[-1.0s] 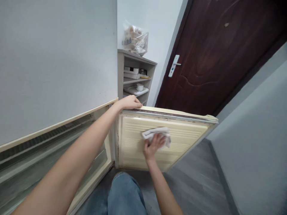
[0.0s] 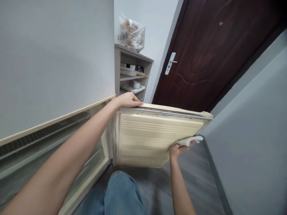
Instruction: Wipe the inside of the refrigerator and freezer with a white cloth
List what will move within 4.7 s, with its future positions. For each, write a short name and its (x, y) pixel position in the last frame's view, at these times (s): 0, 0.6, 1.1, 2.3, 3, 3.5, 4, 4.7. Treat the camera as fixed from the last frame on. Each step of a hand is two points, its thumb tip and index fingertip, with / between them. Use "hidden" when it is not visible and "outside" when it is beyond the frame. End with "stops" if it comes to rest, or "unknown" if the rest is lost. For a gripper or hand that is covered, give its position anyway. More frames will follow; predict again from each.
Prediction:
white cloth: (188, 141) (123, 137) (169, 139) (129, 115) (136, 147) (163, 143) (129, 141) (156, 121)
cream-lined freezer door: (155, 137) (155, 136) (150, 137) (150, 135) (151, 133) (149, 132) (153, 134) (150, 137)
right hand: (176, 144)/(191, 141) (118, 146)/(116, 137) (161, 142)/(169, 137) (118, 127)/(119, 116) (136, 153)/(135, 147) (156, 147)/(165, 142) (126, 147)/(127, 140) (149, 130)/(155, 120)

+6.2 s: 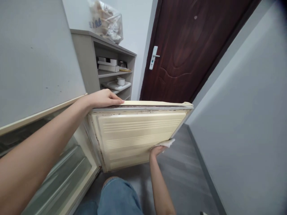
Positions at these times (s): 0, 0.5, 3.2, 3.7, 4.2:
white cloth: (165, 144) (157, 141) hidden hidden (164, 139)
cream-lined freezer door: (137, 136) (137, 132) (137, 130) (136, 131) (134, 131)
right hand: (162, 146)/(170, 141) (151, 143)/(159, 142) unknown

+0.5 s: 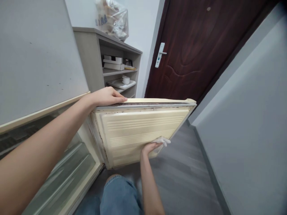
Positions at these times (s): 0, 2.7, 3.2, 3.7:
white cloth: (161, 142) hidden hidden (168, 141)

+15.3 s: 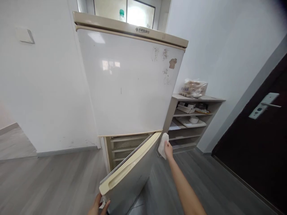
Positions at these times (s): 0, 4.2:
white cloth: (163, 145) outside
cream-lined freezer door: (132, 176) (129, 162)
left hand: (107, 196)/(105, 190) (113, 198)/(121, 197)
right hand: (166, 140)/(163, 143) (139, 203)/(128, 204)

